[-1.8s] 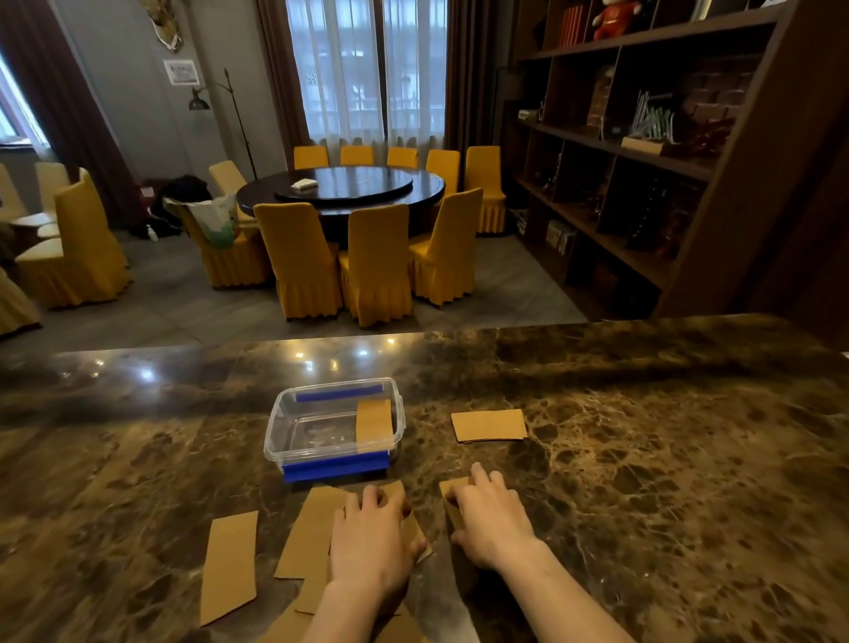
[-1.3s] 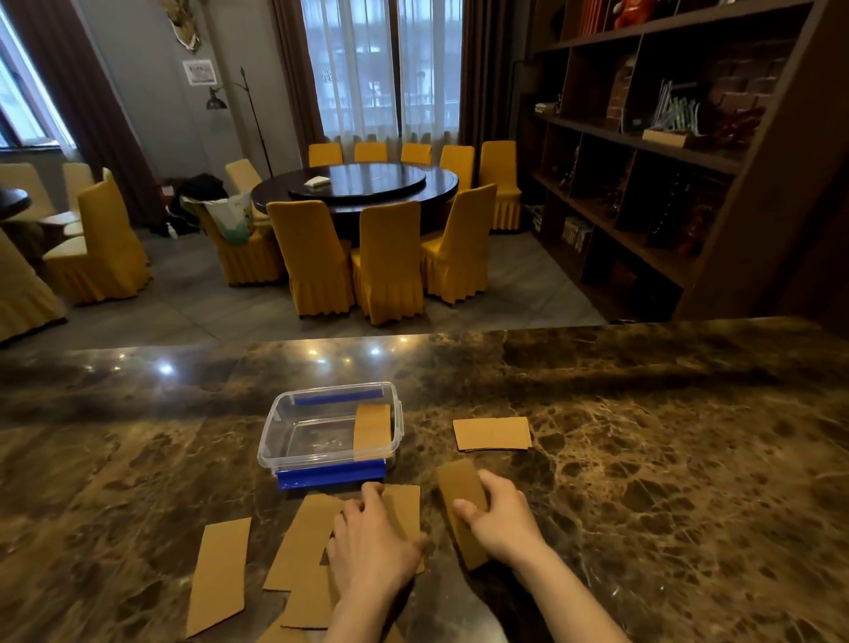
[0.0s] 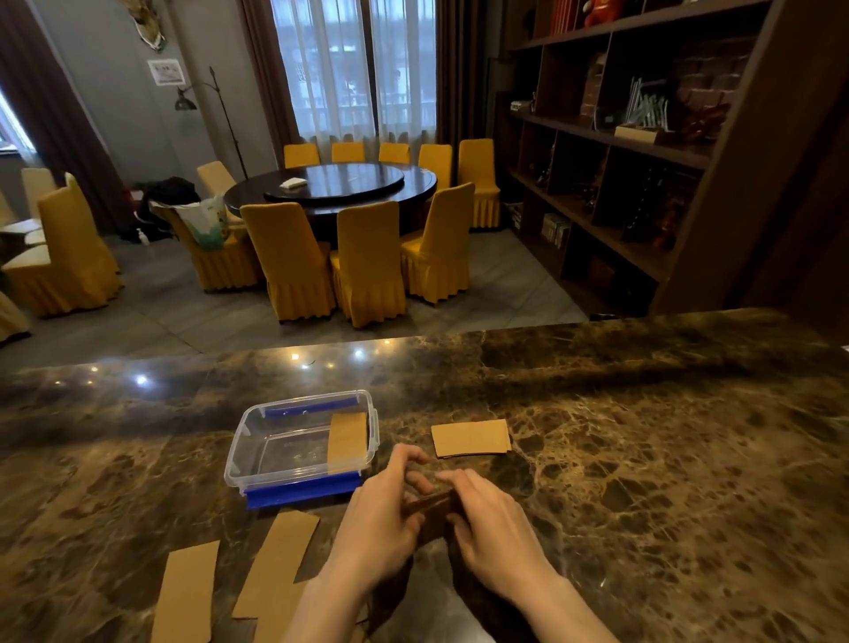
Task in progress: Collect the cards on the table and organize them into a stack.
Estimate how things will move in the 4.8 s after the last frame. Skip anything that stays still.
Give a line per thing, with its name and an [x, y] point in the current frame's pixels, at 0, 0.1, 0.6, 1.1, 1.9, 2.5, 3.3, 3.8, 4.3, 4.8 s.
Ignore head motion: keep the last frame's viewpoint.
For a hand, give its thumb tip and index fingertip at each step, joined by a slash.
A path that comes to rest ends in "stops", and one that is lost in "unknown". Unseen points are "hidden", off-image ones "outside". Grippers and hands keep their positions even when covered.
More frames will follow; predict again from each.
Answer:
stack of brown cardboard cards: [430, 510] [423, 517] [397, 533] [401, 528] [394, 521] [385, 524] [399, 522] [396, 531] [381, 523] [375, 523]
brown cardboard card: [275, 562] [275, 562] [316, 536] hidden hidden hidden hidden hidden hidden hidden
brown cardboard card: [281, 613] [281, 613] [281, 613] [281, 613] [288, 474] hidden hidden hidden hidden hidden
brown cardboard card: outside outside outside outside outside outside [297, 537] hidden hidden hidden
brown cardboard card: hidden hidden hidden hidden hidden hidden outside [276, 490] hidden hidden
left hand: [424, 516]/[431, 458] [417, 514]/[412, 461] [312, 552]/[308, 500] [390, 525]/[388, 481] [287, 482]/[296, 463] [363, 592]/[338, 550] [269, 536]/[274, 521] [275, 488]/[267, 478] [333, 505]/[343, 511] [372, 538]/[358, 508]
right hand: [450, 512]/[434, 468] [449, 517]/[430, 483] [434, 525]/[416, 504] [432, 523]/[412, 497] [431, 520]/[413, 507] [423, 522]/[408, 507] [433, 522]/[422, 508] [431, 528]/[421, 515] [411, 521]/[407, 491] [408, 526]/[394, 493]

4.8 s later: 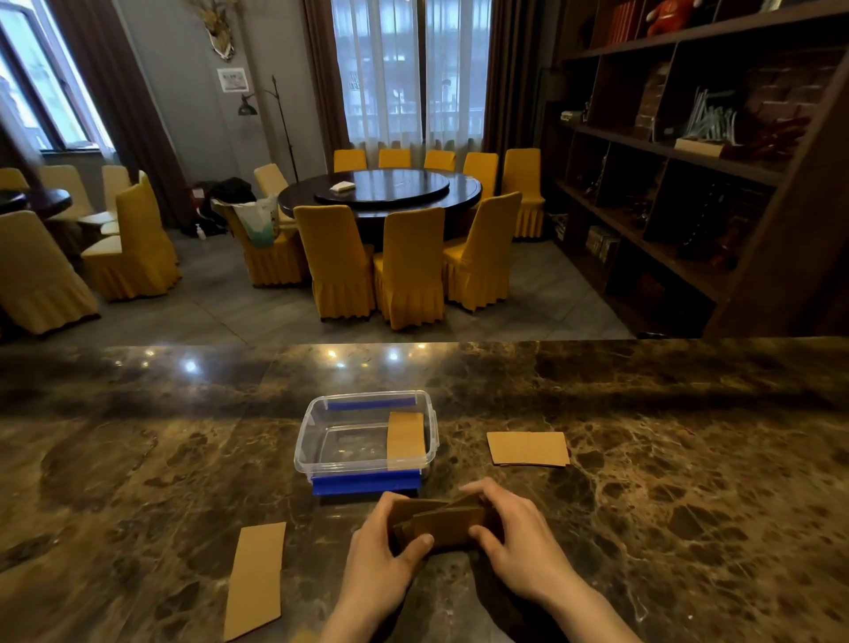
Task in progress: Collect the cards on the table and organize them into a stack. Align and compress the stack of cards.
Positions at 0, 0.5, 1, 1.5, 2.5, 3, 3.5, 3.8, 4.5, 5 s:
stack of brown cardboard cards: [439, 522] [424, 534] [426, 552] [457, 532] [414, 536] [420, 541] [435, 515] [437, 510] [435, 510] [444, 515]
brown cardboard card: [255, 578] [262, 558] [378, 504] hidden hidden hidden hidden hidden hidden hidden
brown cardboard card: hidden outside hidden hidden outside [385, 501] hidden hidden hidden hidden
left hand: [436, 537]/[424, 505] [297, 557]/[250, 521] [353, 508]/[355, 468] [410, 512]/[427, 482] outside/[325, 608] [355, 498]/[376, 458] [401, 491]/[390, 452] [410, 508]/[400, 481] [419, 499]/[389, 473] [423, 505]/[401, 482]
right hand: [471, 529]/[458, 495] [452, 538]/[441, 514] [462, 547]/[448, 525] [480, 539]/[471, 492] [447, 535]/[435, 515] [455, 539]/[446, 520] [470, 525]/[461, 485] [468, 524]/[471, 481] [465, 529]/[469, 477] [452, 527]/[469, 473]

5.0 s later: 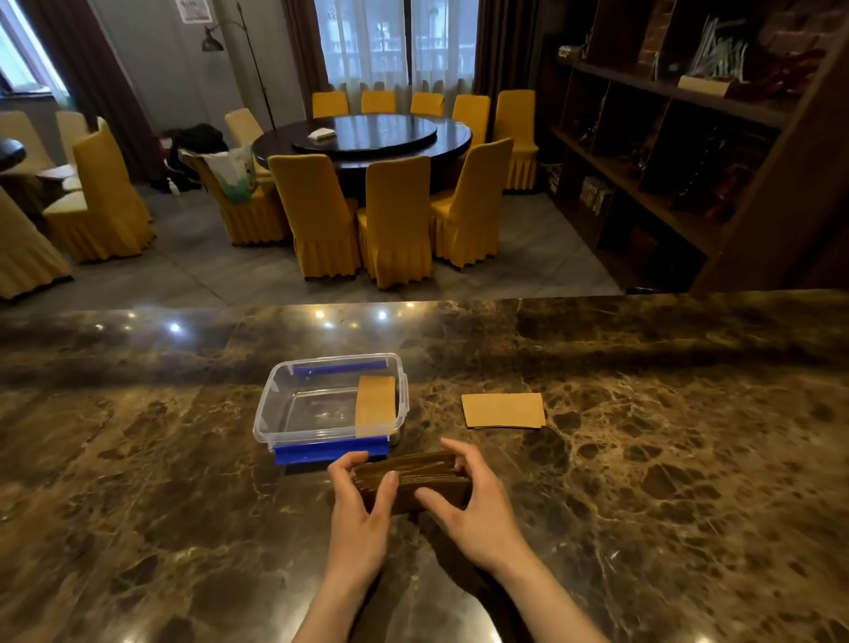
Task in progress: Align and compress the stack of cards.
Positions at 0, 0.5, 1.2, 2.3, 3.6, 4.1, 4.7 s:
stack of brown cardboard cards: [411, 483] [493, 426] [506, 404] [451, 476] [462, 490] [464, 489] [471, 482]
left hand: [389, 473]/[367, 450] [480, 441]/[452, 393] [501, 416]/[461, 360] [451, 505]/[428, 434] [412, 448]/[423, 439] [420, 446]/[441, 435] [472, 496]/[474, 457]
right hand: [419, 494]/[439, 439] [513, 443]/[522, 394] [522, 408]/[540, 380] [495, 445]/[481, 448] [500, 441]/[489, 468] [501, 447]/[483, 468] [497, 432]/[481, 458]

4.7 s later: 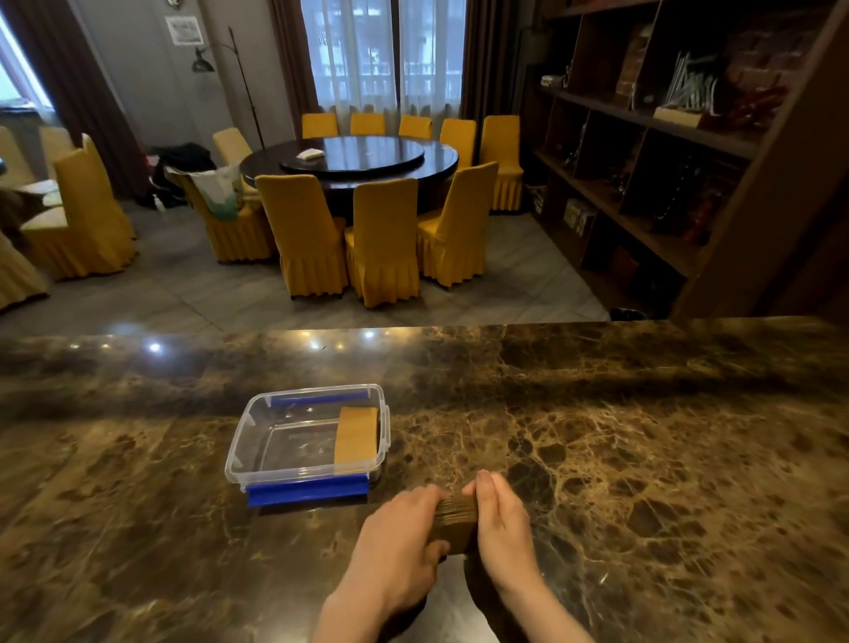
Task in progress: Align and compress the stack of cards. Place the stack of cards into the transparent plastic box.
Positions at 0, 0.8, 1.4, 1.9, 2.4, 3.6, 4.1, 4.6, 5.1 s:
stack of brown cardboard cards: [452, 524] [442, 518] [453, 501] [448, 499] [440, 497] [437, 493] [350, 450] [309, 412] [303, 427]
left hand: [453, 539]/[456, 497] [445, 495]/[426, 469] [432, 466]/[439, 492] [421, 467]/[435, 490] [428, 465]/[439, 490] unknown
right hand: [479, 470]/[463, 497] [463, 472]/[438, 494] [463, 474]/[458, 486] [458, 472]/[442, 495] [445, 475]/[430, 488] [460, 460]/[443, 480] [366, 431]/[366, 400] [323, 394]/[333, 373] [320, 410]/[328, 390]

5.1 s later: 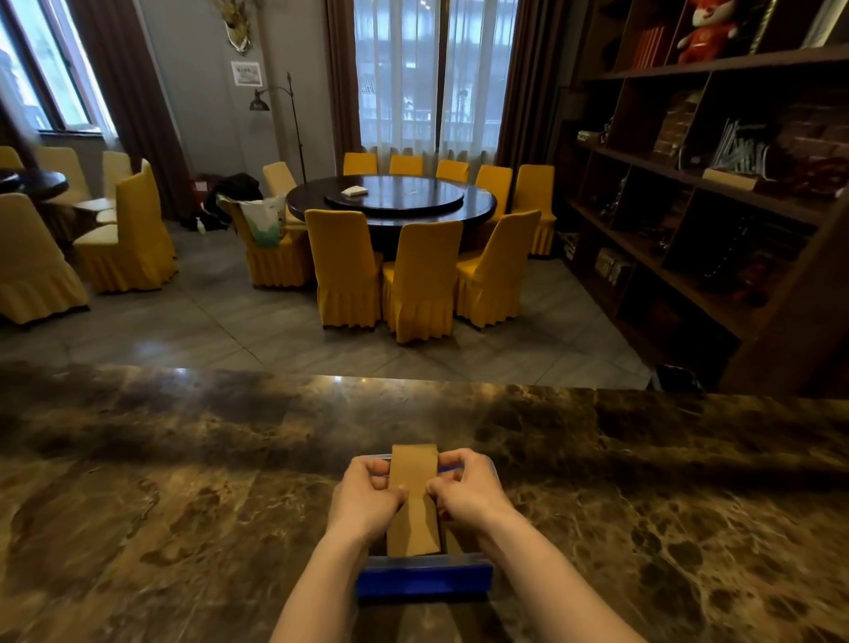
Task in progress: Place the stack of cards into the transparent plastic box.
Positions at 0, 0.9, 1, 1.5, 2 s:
left hand: [402, 486]/[390, 467] [396, 509]/[388, 474] [401, 504]/[390, 470] [417, 551]/[413, 472] [431, 549]/[417, 474]
right hand: [432, 481]/[437, 458] [425, 505]/[431, 479] [425, 502]/[430, 479] [423, 499]/[427, 492] [432, 492]/[440, 475]

